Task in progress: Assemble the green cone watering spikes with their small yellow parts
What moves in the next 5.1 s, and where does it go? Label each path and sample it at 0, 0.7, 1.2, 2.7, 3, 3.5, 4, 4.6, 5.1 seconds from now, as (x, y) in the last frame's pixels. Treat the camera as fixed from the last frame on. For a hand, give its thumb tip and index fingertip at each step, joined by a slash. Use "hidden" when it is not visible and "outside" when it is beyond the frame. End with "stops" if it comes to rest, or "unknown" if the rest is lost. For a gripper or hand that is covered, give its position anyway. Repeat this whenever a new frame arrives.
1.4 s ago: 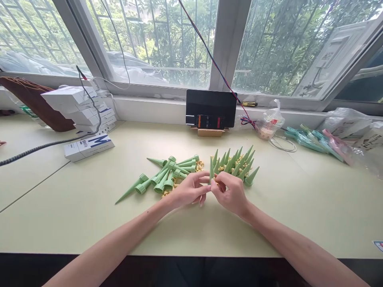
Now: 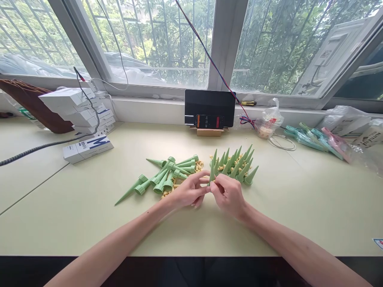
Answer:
green cone watering spike: (212, 173) (210, 172) (207, 170) (197, 161) (197, 163) (198, 164) (198, 164) (198, 165) (199, 176)
small yellow valve body: hidden hidden hidden (204, 165) (204, 167) (205, 168) (205, 169) (205, 170) (205, 177)
left hand: (214, 187)/(218, 179) (214, 184)/(215, 178) (209, 183)/(209, 171) (203, 175)/(204, 166) (203, 177)/(204, 168) (203, 178)/(204, 169) (202, 178)/(204, 169) (203, 178)/(202, 168) (205, 185)/(204, 180)
right hand: (215, 183)/(222, 194) (214, 177)/(220, 189) (213, 174)/(213, 183) (204, 184)/(199, 185) (203, 184)/(198, 185) (205, 185)/(201, 187) (207, 185)/(203, 188) (214, 181)/(209, 183) (216, 179)/(210, 183)

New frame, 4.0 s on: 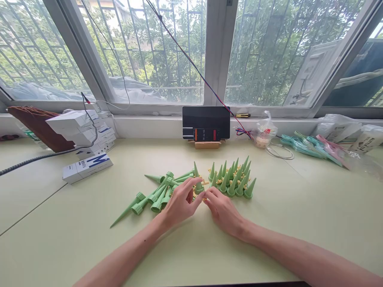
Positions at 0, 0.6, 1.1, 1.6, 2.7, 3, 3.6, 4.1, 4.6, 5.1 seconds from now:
green cone watering spike: (197, 179) (197, 180) (198, 191) (199, 195) stops
small yellow valve body: (205, 183) (205, 184) (205, 192) stops
left hand: (202, 193)/(203, 183) (203, 193)/(202, 182) (205, 201)/(204, 194) (204, 196)/(203, 194) (202, 190)/(194, 201) (196, 185)/(204, 184) (204, 192)/(205, 186) (205, 194)/(205, 188) (205, 197)/(208, 191) (205, 198)/(208, 193)
right hand: (207, 200)/(203, 204) (214, 196)/(209, 198) (216, 194)/(211, 198) (216, 195)/(209, 197) (213, 194)/(215, 205) (211, 195)/(211, 205) (212, 197)/(211, 203) (214, 196)/(212, 198) stops

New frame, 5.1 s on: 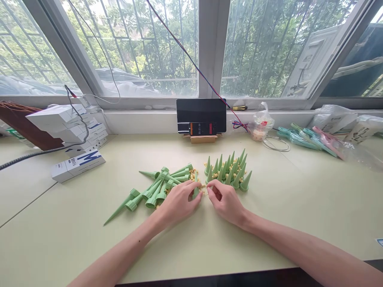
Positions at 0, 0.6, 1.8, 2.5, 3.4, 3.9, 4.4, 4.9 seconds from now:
green cone watering spike: (196, 190) (195, 175) (197, 178) (196, 178) (198, 178) stops
left hand: (201, 192)/(203, 188) (200, 185)/(201, 178) (203, 189)/(202, 179) (202, 189)/(202, 179) (203, 190)/(200, 171) (204, 191)/(200, 171) (204, 190)/(201, 172) (205, 191)/(203, 176)

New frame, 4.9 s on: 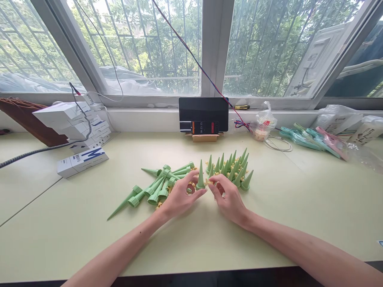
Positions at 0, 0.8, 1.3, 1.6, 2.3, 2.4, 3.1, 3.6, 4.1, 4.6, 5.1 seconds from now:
left hand: (206, 189)/(204, 175) (207, 190)/(205, 180) stops
right hand: (212, 185)/(209, 184) (212, 183)/(209, 185) (211, 184)/(209, 184) (212, 184)/(209, 183) (211, 183)/(209, 187) (211, 184)/(209, 188) (212, 184)/(211, 190) (211, 186)/(208, 183) (211, 184)/(210, 192) (213, 182)/(214, 197) (211, 184)/(212, 199)

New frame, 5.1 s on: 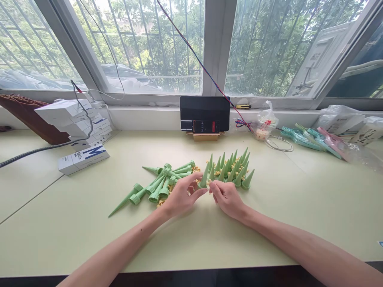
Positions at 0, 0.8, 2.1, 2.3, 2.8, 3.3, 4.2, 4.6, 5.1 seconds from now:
right hand: (211, 183)/(213, 198) (209, 185)/(212, 199) (210, 185)/(215, 198) (209, 185)/(209, 190) (211, 185)/(212, 194) (211, 184)/(214, 196) (211, 184)/(211, 192) (212, 183)/(213, 195) (214, 183)/(216, 197)

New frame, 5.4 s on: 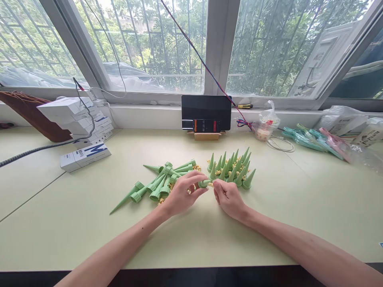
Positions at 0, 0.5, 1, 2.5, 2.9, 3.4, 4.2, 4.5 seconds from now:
left hand: (207, 188)/(211, 184) (199, 187)/(211, 186) (210, 189)/(210, 187) (210, 189)/(208, 190) (210, 187)/(209, 188) (211, 190)/(208, 190) (208, 191)/(207, 191) (207, 191)/(209, 191)

